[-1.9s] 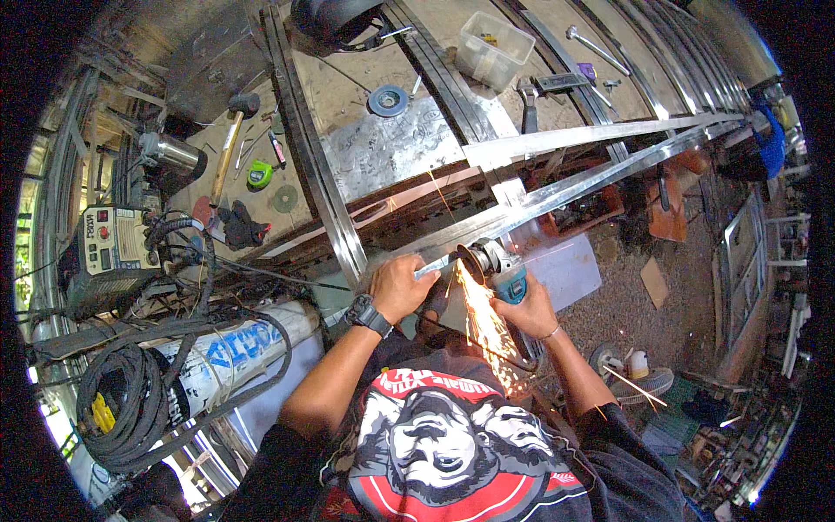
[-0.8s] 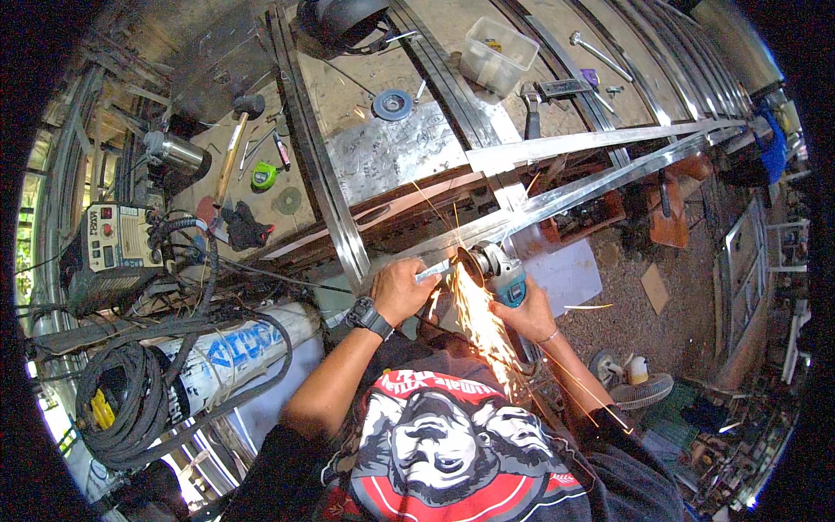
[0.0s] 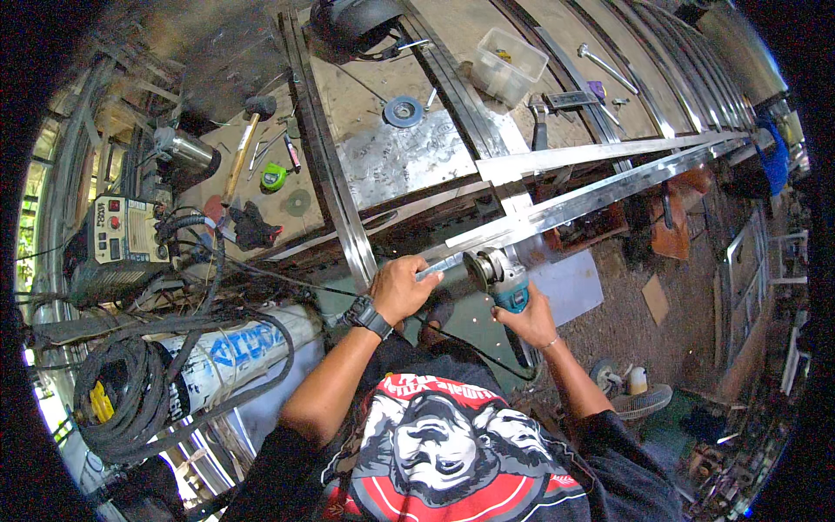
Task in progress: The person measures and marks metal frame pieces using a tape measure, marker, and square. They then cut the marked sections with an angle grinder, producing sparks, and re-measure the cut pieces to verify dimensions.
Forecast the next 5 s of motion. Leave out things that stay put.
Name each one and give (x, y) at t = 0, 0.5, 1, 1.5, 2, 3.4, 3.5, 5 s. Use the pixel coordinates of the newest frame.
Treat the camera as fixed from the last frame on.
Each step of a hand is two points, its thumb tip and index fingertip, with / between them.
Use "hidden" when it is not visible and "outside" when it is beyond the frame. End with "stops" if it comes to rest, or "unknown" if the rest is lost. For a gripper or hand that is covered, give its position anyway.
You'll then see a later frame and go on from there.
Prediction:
teal angle grinder: (509, 290) (519, 295) (519, 296) (527, 297) (516, 293) (539, 293) (542, 294) (382, 157)
short flat metal strip: (425, 273) (434, 266) (435, 266) (430, 264) (389, 271) (363, 238) (363, 237) (283, 247)
left hand: (440, 276)/(425, 276) (446, 272)/(429, 270) (450, 272)/(435, 268) (443, 266)/(437, 253) (445, 268)/(438, 252) (365, 252)/(361, 240) (361, 254)/(357, 243) (287, 260)/(284, 253)
right hand: (495, 312)/(511, 285) (501, 311)/(518, 282) (501, 311)/(521, 284) (506, 311)/(529, 287) (501, 310)/(528, 279) (520, 296)/(529, 288) (526, 294)/(527, 290) (384, 191)/(401, 177)

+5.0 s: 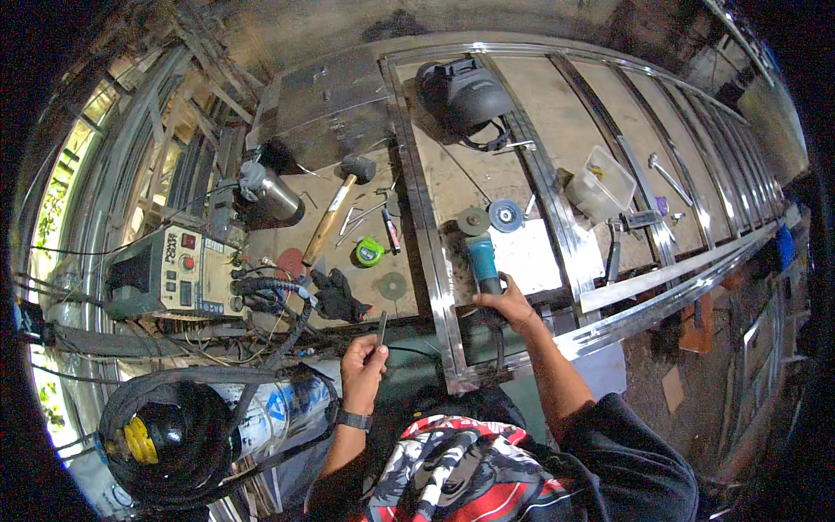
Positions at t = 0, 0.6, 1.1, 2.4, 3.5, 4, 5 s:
short flat metal strip: (381, 334) (481, 310) (607, 338) (639, 259) (671, 231) (657, 229) (670, 242)
purple and yellow tape measure: (661, 205) (661, 205) (661, 205) (661, 205) (692, 244) (707, 244) (721, 207)
left hand: (384, 348)/(379, 339) (480, 327)/(475, 314) (621, 313)/(611, 308) (649, 257)/(640, 251) (682, 239)/(671, 238) (669, 241)/(661, 243) (672, 246)/(664, 251)
right hand: (477, 292)/(489, 277) (468, 294)/(495, 273) (618, 339)/(592, 335) (659, 217)/(656, 223) (675, 252)/(679, 235) (693, 255)/(685, 244) (708, 211)/(703, 210)

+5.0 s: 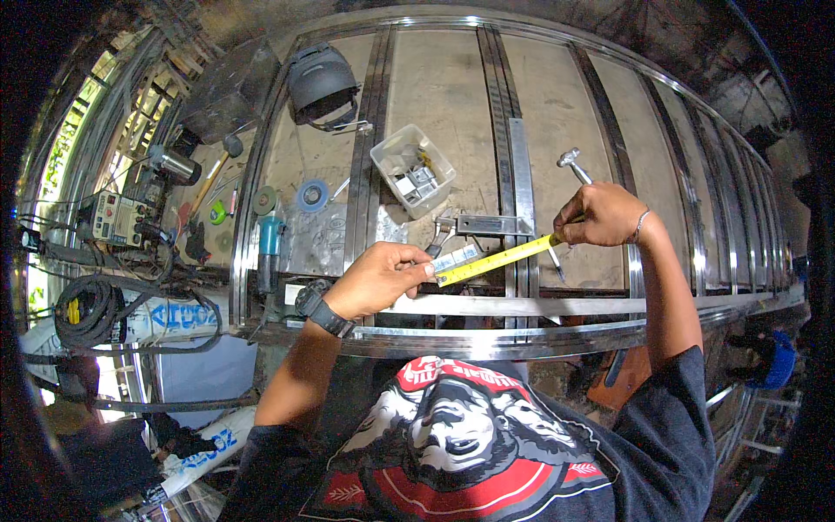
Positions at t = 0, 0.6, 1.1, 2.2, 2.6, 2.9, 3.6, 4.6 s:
short flat metal strip: (441, 264) (440, 267) (440, 267) (422, 255) (380, 254) (341, 294) (298, 272) (233, 291)
purple and yellow tape measure: (566, 234) (567, 238) (568, 238) (569, 240) (576, 214) (561, 199) (559, 210) (559, 210)
left hand: (431, 270)/(432, 273) (435, 278)/(433, 276) (432, 281)/(431, 277) (416, 267)/(414, 268) (380, 270)/(383, 265) (339, 276)/(350, 268) (285, 260)/(292, 243) (189, 260)/(198, 252)
right hand: (564, 237)/(563, 233) (567, 240)/(565, 237) (565, 241)/(564, 237) (563, 243)/(560, 225) (559, 211)/(574, 202) (554, 197)/(566, 186) (352, 285)/(356, 273) (269, 324)/(275, 321)

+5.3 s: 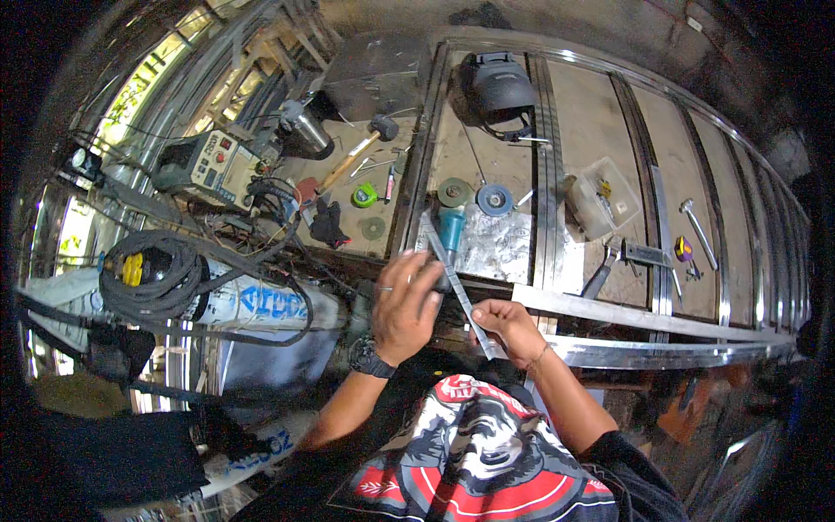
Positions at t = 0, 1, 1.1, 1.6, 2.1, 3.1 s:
teal angle grinder: (450, 232) (450, 232) (453, 234) (428, 252) (438, 320) (452, 377)
short flat metal strip: (458, 287) (379, 256) (369, 254) (358, 251) (386, 275) (398, 300)
left hand: (433, 292)/(437, 266) (363, 259)/(368, 267) (356, 258)/(363, 265) (351, 255)/(353, 256) (377, 282)/(378, 282) (385, 306)/(385, 299)
right hand: (473, 313)/(470, 321) (467, 235)/(479, 240) (455, 230)/(477, 237) (433, 251)/(443, 255) (490, 322)/(451, 307) (507, 372)/(471, 354)

